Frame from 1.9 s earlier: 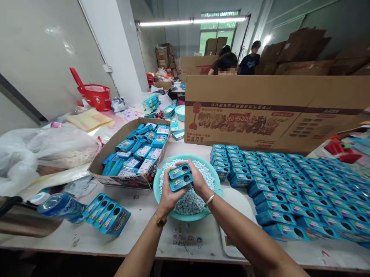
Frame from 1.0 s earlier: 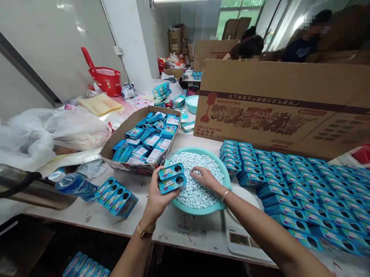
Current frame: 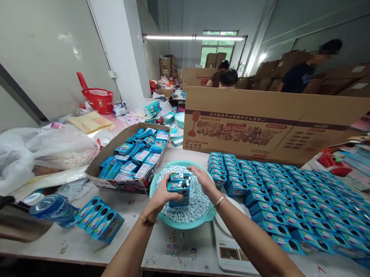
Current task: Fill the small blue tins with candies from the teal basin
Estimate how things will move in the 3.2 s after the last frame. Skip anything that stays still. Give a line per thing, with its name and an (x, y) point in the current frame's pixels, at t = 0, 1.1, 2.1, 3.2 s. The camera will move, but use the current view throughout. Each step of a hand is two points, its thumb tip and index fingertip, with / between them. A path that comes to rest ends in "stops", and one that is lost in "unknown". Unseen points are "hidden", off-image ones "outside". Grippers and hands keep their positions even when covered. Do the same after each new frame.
pair of small blue tins: (179, 189) (160, 195) (121, 224) (121, 224)
left hand: (182, 196)/(178, 175) (167, 206)/(153, 186) unknown
right hand: (191, 164)/(187, 168) (173, 174)/(166, 173) (182, 182)/(181, 183) (133, 157)/(137, 150)

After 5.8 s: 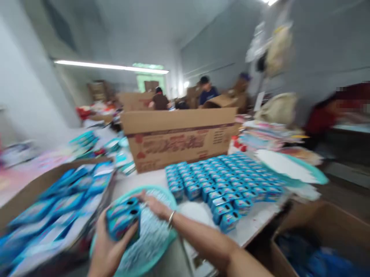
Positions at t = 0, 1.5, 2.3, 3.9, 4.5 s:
pair of small blue tins: (123, 219) hidden (131, 211) (135, 222) (133, 212)
right hand: (120, 216)/(116, 220) (135, 187)/(139, 189) (135, 181)/(132, 193) (139, 195)/(139, 197) (133, 186)/(135, 189)

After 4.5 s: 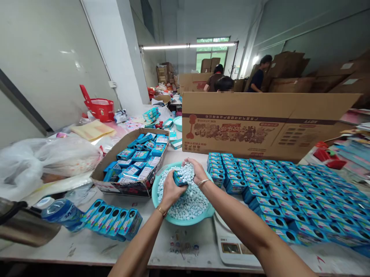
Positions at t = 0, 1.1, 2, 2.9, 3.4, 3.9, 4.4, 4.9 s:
pair of small blue tins: (180, 178) (182, 179) (181, 182) (166, 213) (144, 243) (143, 225) stops
left hand: (186, 187)/(177, 172) (185, 186)/(179, 171) (186, 189)/(178, 173) (172, 224)/(160, 198) (152, 240)/(132, 238) unknown
right hand: (185, 159)/(186, 162) (186, 158)/(179, 166) (187, 159)/(180, 165) (183, 194)/(182, 195) (186, 191)/(187, 194) (187, 189)/(186, 185) (185, 192)/(185, 185) (158, 155)/(160, 144)

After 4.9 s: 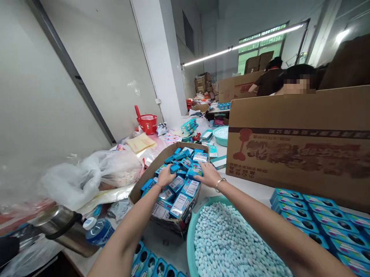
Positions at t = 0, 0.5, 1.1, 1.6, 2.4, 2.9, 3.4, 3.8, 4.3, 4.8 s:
pair of small blue tins: (175, 168) (144, 225) outside outside (171, 248) (226, 233) (225, 230) (232, 235) (232, 232) (216, 236)
left hand: (176, 174)/(175, 166) (142, 217)/(152, 206) outside outside (180, 262)/(167, 222) (218, 251)/(221, 217) (233, 249)/(216, 212) (236, 251)/(223, 213) (235, 251)/(224, 214) (215, 256)/(216, 221)
right hand: (196, 178)/(198, 163) (192, 185)/(192, 161) outside unknown

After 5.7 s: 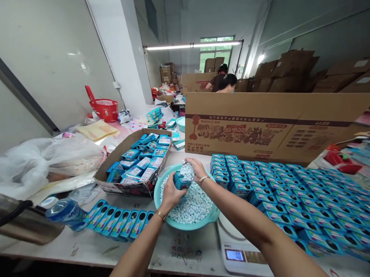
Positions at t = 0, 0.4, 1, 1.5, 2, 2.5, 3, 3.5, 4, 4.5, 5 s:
pair of small blue tins: (182, 181) (183, 183) (182, 180) (183, 180) (183, 186) (172, 191) (182, 183) (183, 179) (184, 182) (182, 185) (181, 189)
left hand: (184, 188)/(176, 172) (185, 189)/(177, 172) (184, 190)/(178, 172) (186, 191)/(179, 174) (188, 196)/(180, 177) (178, 202)/(169, 182) (184, 194)/(178, 176) (187, 189)/(179, 173) (190, 193)/(180, 173) (188, 196)/(179, 176) (185, 202)/(178, 180)
right hand: (185, 159)/(185, 161) (185, 159)/(184, 162) (187, 158)/(181, 164) (190, 156)/(182, 164) (191, 159)/(181, 168) (182, 203)/(183, 198) (195, 161)/(195, 164) (195, 157)/(194, 159) (192, 162)/(183, 166) (190, 167)/(183, 167) (190, 187)/(187, 175)

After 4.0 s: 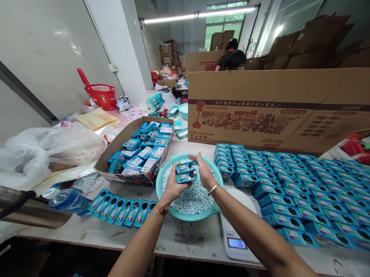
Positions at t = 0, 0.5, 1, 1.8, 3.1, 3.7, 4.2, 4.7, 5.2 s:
pair of small blue tins: (186, 172) (185, 175) (182, 181) (188, 145) stops
pair of small blue tins: hidden hidden hidden hidden (144, 131) (192, 186) (168, 181) (180, 188) (185, 179)
left hand: (192, 183)/(182, 163) (190, 186)/(181, 166) (187, 193)/(179, 171) (191, 141)/(188, 141) (149, 127)/(142, 125) (181, 182)/(179, 163) (176, 196)/(167, 169) (173, 193)/(183, 183) (185, 187)/(182, 168)
right hand: (195, 152)/(186, 156) (192, 158)/(185, 157) (193, 179)/(189, 165) (200, 179)/(197, 176) (192, 163)/(191, 159) (201, 182)/(199, 165) (206, 190)/(204, 179) (199, 170)/(199, 169) (198, 162)/(197, 163)

